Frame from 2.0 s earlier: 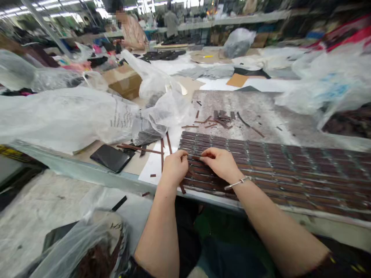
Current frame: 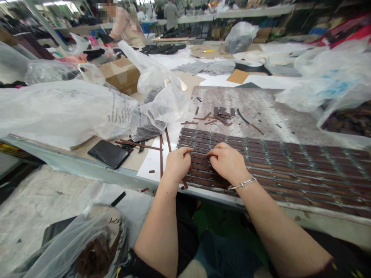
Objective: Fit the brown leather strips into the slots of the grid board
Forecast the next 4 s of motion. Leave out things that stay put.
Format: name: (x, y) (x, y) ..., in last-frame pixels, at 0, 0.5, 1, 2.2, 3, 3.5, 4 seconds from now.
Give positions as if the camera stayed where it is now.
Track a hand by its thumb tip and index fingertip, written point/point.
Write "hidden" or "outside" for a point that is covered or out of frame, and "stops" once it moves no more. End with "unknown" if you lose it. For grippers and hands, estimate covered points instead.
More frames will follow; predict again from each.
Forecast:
brown leather strip: hidden (189, 167) (188, 168) (188, 162) (183, 159) (176, 152) (179, 151)
left hand: (187, 153)/(193, 150) (180, 155)/(181, 158) (183, 166)/(185, 166) (184, 163)/(184, 165) (180, 157)/(183, 159) (176, 148)/(177, 152) (174, 147)/(175, 152)
right hand: (214, 155)/(207, 157) (193, 171)/(193, 170) (196, 170)/(197, 172) (194, 166)/(194, 159) (187, 158)/(189, 163) (180, 152)/(184, 157) (186, 150)/(189, 155)

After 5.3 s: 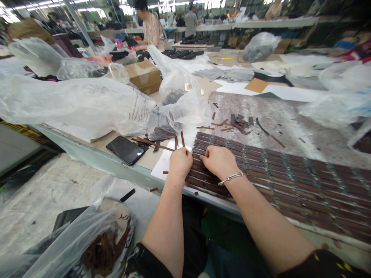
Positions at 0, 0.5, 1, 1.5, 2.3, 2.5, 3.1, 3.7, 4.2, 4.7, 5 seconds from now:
bunch of brown leather strips: hidden hidden hidden hidden hidden hidden hidden hidden (184, 167) (237, 169) hidden
brown leather strip: hidden hidden hidden hidden hidden hidden hidden hidden hidden (241, 173) (278, 158)
left hand: (190, 153)/(190, 157) (190, 152)/(190, 157) (181, 143)/(183, 146) (183, 144)/(182, 147) (189, 156)/(194, 154) (188, 157)/(194, 155) (187, 155)/(193, 154) (185, 156)/(191, 153) (184, 142)/(183, 137) (236, 143)/(232, 139) (258, 139)/(248, 133)
right hand: (203, 156)/(207, 157) (212, 159)/(202, 155) (209, 160)/(200, 156) (216, 156)/(209, 155) (205, 156)/(205, 156) (206, 157)/(206, 157) (198, 155)/(203, 156) (208, 158)/(210, 159) (211, 154)/(213, 157) (244, 177)/(242, 183) (286, 165)/(279, 169)

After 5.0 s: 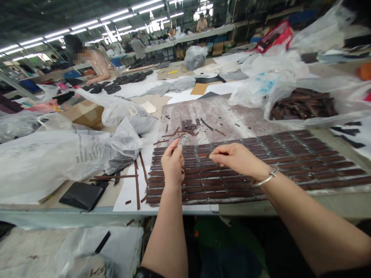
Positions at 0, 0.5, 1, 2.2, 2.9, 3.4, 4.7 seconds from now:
brown leather strip: (205, 155) (210, 159) (207, 162) (207, 163) (202, 164) hidden hidden
brown leather strip: hidden hidden hidden hidden hidden (215, 165) (227, 159)
left hand: (183, 146)/(181, 141) (209, 157)/(207, 161) (202, 161)/(201, 165) (201, 162)/(198, 164) (191, 143)/(193, 150) (189, 144)/(196, 149) (222, 158)/(220, 162)
right hand: (210, 159)/(211, 163) (214, 158)/(216, 162) (213, 159)/(216, 163) (213, 160)/(216, 162) (213, 165)/(203, 164) (215, 173)/(211, 164) (235, 156)/(236, 161)

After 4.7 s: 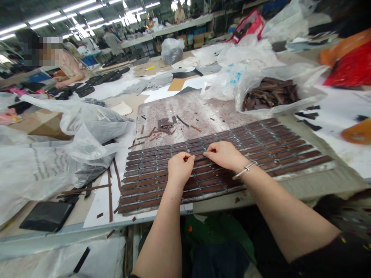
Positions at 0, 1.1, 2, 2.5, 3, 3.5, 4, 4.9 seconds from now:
bunch of brown leather strips: hidden hidden hidden (178, 162) (184, 160) (183, 156) hidden hidden
brown leather strip: hidden hidden hidden hidden (189, 164) (198, 148) (198, 151) (197, 153)
left hand: (193, 156)/(193, 160) (191, 158)/(190, 162) (187, 162)/(194, 161) (179, 148)/(178, 144) (183, 148)/(181, 144) (185, 140)/(193, 145) (191, 150)/(192, 154) (190, 153)/(189, 157)
right hand: (206, 153)/(209, 157) (207, 154)/(208, 157) (209, 155)/(201, 158) (198, 162)/(191, 156) (191, 167)/(191, 173) (206, 145)/(207, 151) (205, 146)/(207, 150) (204, 148)/(207, 151)

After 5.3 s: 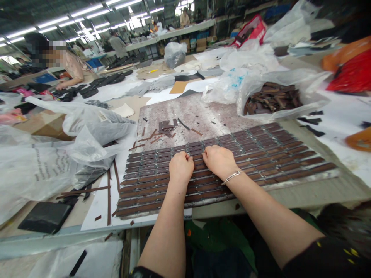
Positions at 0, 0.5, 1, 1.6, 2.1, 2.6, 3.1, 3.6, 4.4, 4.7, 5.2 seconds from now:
bunch of brown leather strips: hidden hidden (177, 160) (190, 161) (191, 158) (197, 154) (206, 157) (206, 157) (202, 154) (203, 156) (203, 158)
brown leather strip: hidden hidden hidden (199, 164) (204, 155) (215, 152) (216, 156) (215, 157) (215, 155) (219, 156) hidden
left hand: (190, 157)/(188, 159) (190, 161)/(195, 158) (180, 144)/(185, 144) (181, 146)/(187, 146) (189, 143)/(194, 145) (212, 152)/(208, 154) (210, 157)/(208, 160) (210, 157)/(208, 160) (206, 156)/(208, 153) (207, 162)/(213, 159) (202, 140)/(215, 147)
right hand: (205, 152)/(208, 155) (208, 149)/(209, 148) (210, 155)/(204, 156) (194, 171)/(192, 164) (212, 152)/(211, 154) (223, 150)/(221, 152) (224, 153)/(222, 149) (224, 154)/(223, 150) (225, 153)/(223, 149) (234, 149)/(225, 151) (228, 149)/(221, 146)

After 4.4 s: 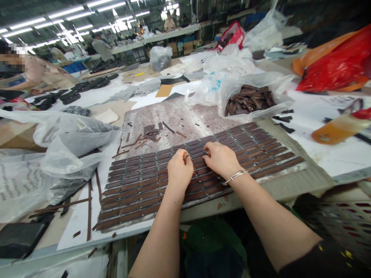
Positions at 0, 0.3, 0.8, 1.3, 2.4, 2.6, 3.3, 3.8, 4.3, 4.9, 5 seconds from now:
bunch of brown leather strips: (185, 158) (185, 159) (184, 162) (192, 164) (191, 156) (191, 156) (182, 157) (175, 158) (192, 165) (197, 163) (196, 161)
brown leather strip: hidden hidden hidden hidden hidden hidden hidden hidden (194, 161) (208, 151) (208, 152)
left hand: (189, 159)/(191, 156) (190, 164)/(196, 161) (181, 144)/(196, 150) (194, 148)/(203, 156) (192, 155)/(191, 158) (192, 155)/(191, 158) (182, 150)/(185, 146) (166, 141)/(184, 146) (185, 144)/(204, 159) (201, 149)/(206, 151) (201, 149)/(208, 152)
right hand: (207, 155)/(206, 151) (214, 151)/(207, 152) (208, 151)/(201, 149) (197, 155)/(194, 153) (207, 150)/(204, 145) (207, 150)/(204, 145) (207, 149)/(199, 148) (203, 153)/(195, 153) (197, 160)/(194, 160) (217, 148)/(217, 153) (218, 149)/(218, 153)

